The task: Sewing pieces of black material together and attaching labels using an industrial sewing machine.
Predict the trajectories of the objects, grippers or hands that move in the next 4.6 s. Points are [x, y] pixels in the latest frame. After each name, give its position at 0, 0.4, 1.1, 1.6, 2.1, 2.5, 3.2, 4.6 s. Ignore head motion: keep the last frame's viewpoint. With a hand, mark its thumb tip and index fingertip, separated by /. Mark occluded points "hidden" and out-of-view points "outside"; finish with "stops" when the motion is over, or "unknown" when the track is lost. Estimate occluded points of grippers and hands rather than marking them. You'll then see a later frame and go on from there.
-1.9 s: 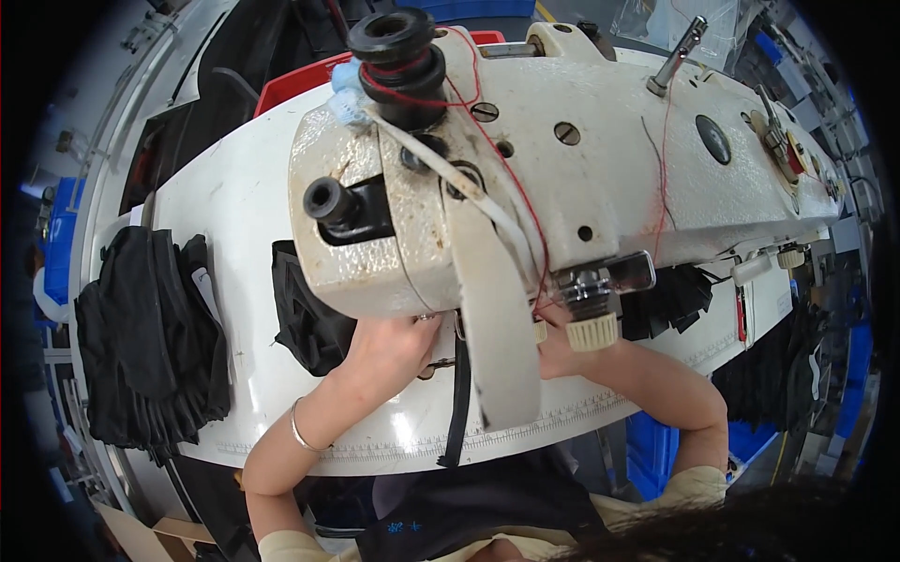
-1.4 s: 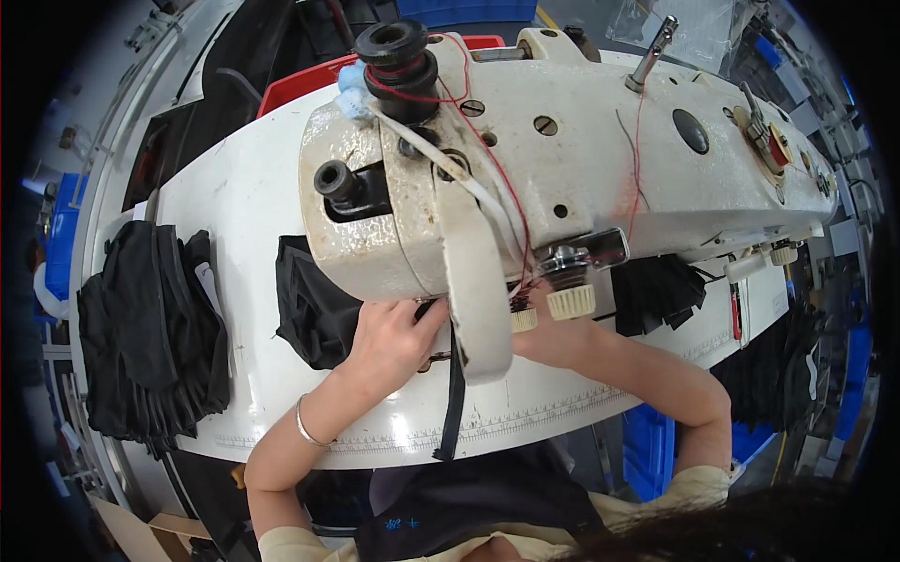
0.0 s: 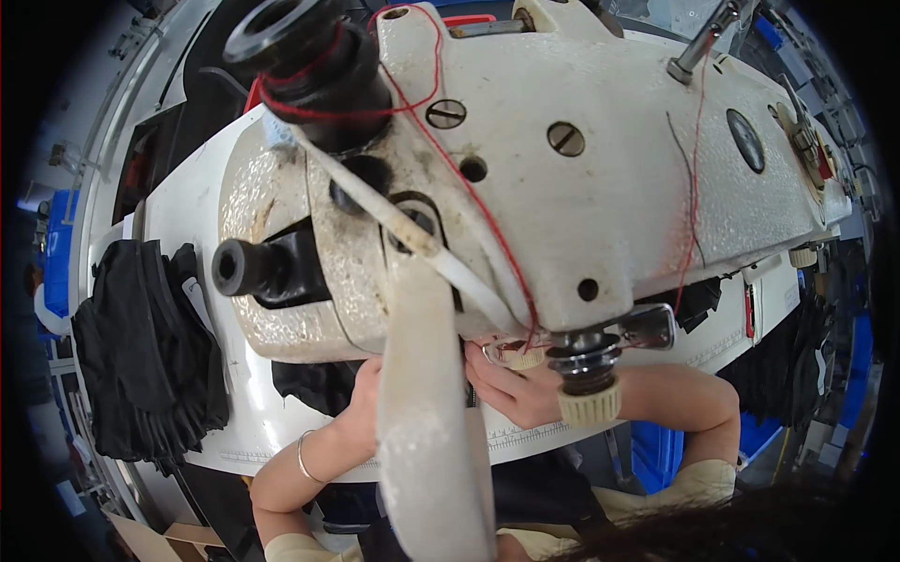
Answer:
black fabric pouch with grey stripe: [323, 382] [328, 386] [385, 369] [388, 366] [393, 380] [399, 398] [457, 343] hidden
left hand: [430, 378]/[456, 347] [431, 385]/[463, 353] [441, 471]/[441, 458] [425, 448]/[452, 432] [451, 455]/[460, 440] [461, 450]/[466, 431] [458, 446]/[469, 427] [428, 352]/[430, 341]
right hand: [501, 386]/[480, 365] [503, 387]/[483, 366] [508, 440]/[486, 432] [510, 445]/[492, 436] [510, 446]/[498, 433] [512, 450]/[500, 436] [516, 453]/[501, 435] [499, 358]/[491, 346]

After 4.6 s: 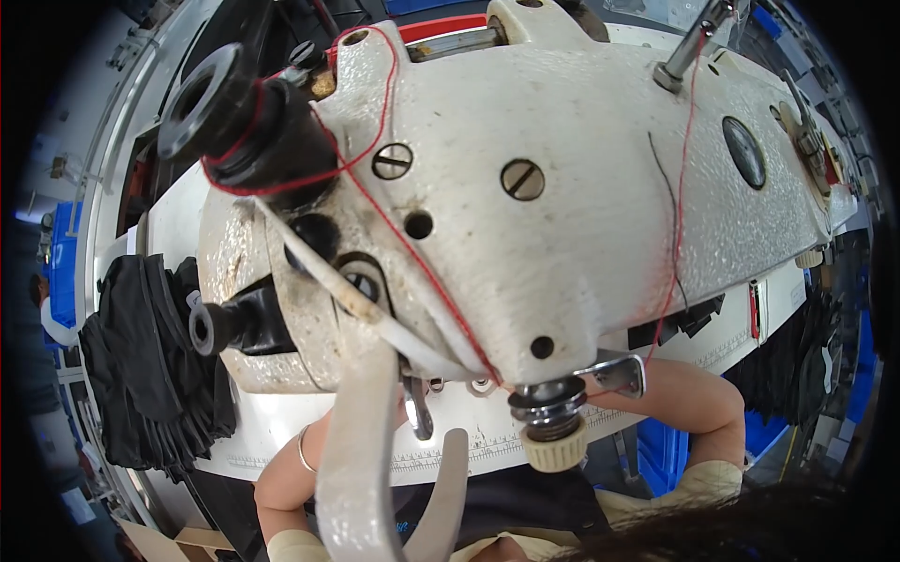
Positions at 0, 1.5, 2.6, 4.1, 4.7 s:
black fabric pouch with grey stripe: hidden [385, 355] [400, 393] hidden [345, 374]
left hand: [429, 359]/[430, 348] [354, 347]/[363, 343] [466, 467]/[477, 448] [431, 386]/[441, 362] [426, 380]/[446, 347]
right hand: [499, 364]/[491, 353] [511, 460]/[495, 453] [515, 460]/[503, 448] [506, 373]/[509, 365] [502, 385]/[492, 368]

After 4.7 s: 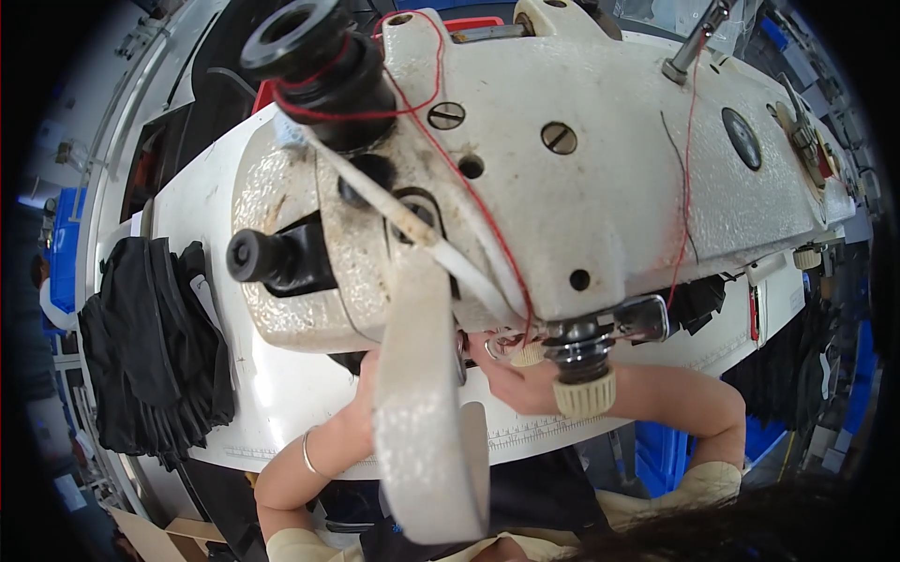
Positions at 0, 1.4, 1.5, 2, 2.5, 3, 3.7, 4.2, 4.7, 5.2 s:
black fabric pouch with grey stripe: [349, 362] hidden hidden hidden hidden hidden hidden [327, 222] [400, 444] [740, 385]
left hand: [429, 372]/[451, 338] [439, 366]/[451, 339] [415, 360]/[422, 331] [433, 375]/[451, 340] [427, 371]/[432, 340] [435, 379]/[454, 347] [427, 326]/[436, 304] [426, 309]/[436, 289] [535, 534]/[531, 525] [477, 438]/[493, 415]
right hand: [505, 379]/[495, 362] [507, 372]/[504, 360] [510, 367]/[511, 357] [509, 367]/[500, 352] [505, 368]/[496, 352] [509, 326]/[520, 332] [512, 338]/[511, 328] [495, 323]/[493, 313] [425, 437]/[400, 389] [712, 434]/[734, 405]

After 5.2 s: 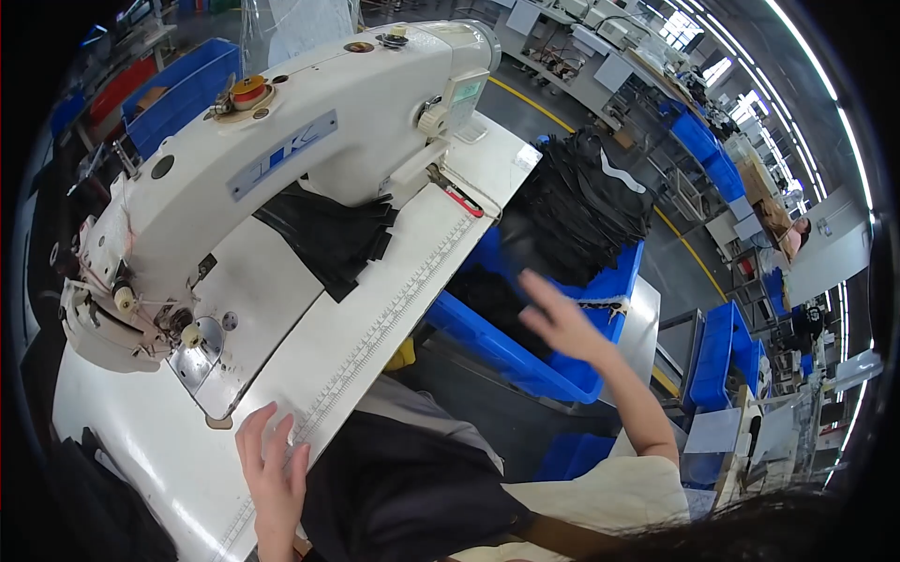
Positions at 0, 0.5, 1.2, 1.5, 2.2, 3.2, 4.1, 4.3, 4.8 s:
black fabric pouch with white label: hidden hidden hidden hidden [216, 462] [211, 464] [204, 446] [203, 447] [181, 418]
left hand: [302, 453]/[288, 425] [285, 457]/[276, 441] unknown
right hand: [533, 309]/[529, 273] [485, 330]/[475, 322] [123, 545]/[109, 533] unknown

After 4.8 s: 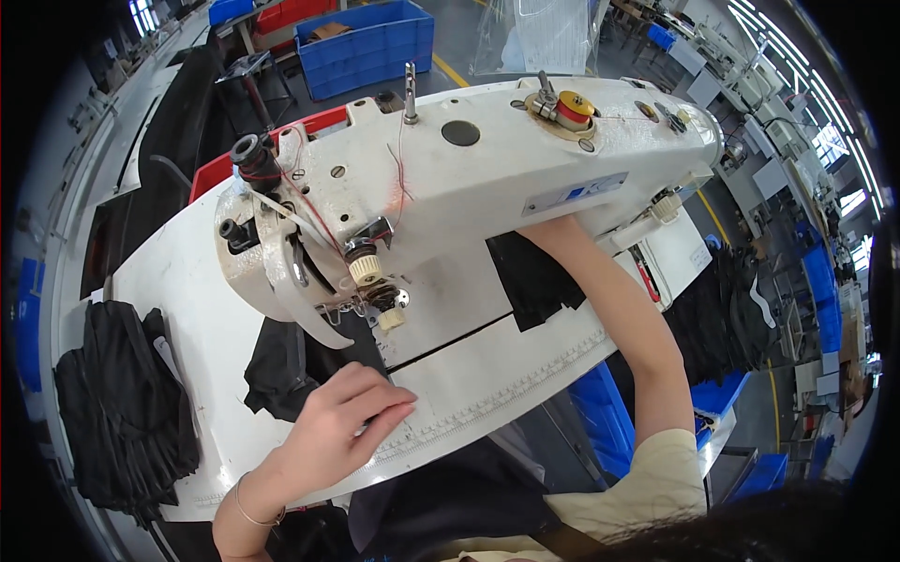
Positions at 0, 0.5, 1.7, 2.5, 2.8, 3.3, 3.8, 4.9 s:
black zipper strip: hidden hidden [638, 427] [474, 451] [414, 492] [467, 469] [433, 489] [429, 506]
left hand: [406, 412]/[406, 398] [487, 228]/[485, 207] [485, 180]/[482, 170] [451, 453]/[453, 424] [403, 498]/[387, 484] [291, 504]/[291, 504] [428, 503]/[424, 487] [411, 522]/[425, 492]
right hand: [486, 185]/[485, 153] [494, 198]/[489, 166] [622, 401]/[602, 377] [497, 461]/[478, 406] [418, 504]/[397, 483] [511, 440]/[502, 436] [453, 494]/[448, 488] [449, 528]/[438, 515]

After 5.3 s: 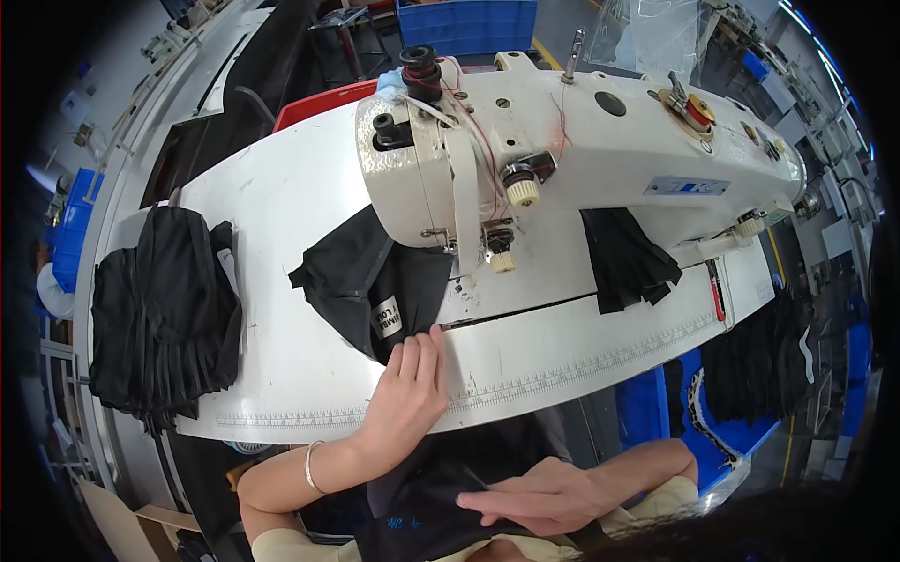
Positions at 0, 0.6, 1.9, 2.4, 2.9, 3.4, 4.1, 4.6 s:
black fabric pouch with white label: [373, 288] [362, 263] hidden hidden [312, 296] [329, 306] [316, 282] [344, 266]
black zipper strip: [475, 485] [437, 371] hidden hidden [465, 352] [464, 353] [465, 352] [476, 366]
left hand: [418, 385]/[425, 339] [407, 324]/[414, 292] [415, 343]/[436, 319] [416, 350]/[433, 324] [417, 343]/[435, 312] [428, 344]/[442, 319] [425, 324]/[447, 295] [425, 328]/[432, 296]
right hand: [501, 504]/[456, 481] [472, 420]/[441, 389] [489, 352]/[474, 330] [486, 350]/[463, 329] [485, 345]/[467, 321] [487, 346]/[466, 316] [474, 337]/[457, 318] [502, 315]/[497, 302]

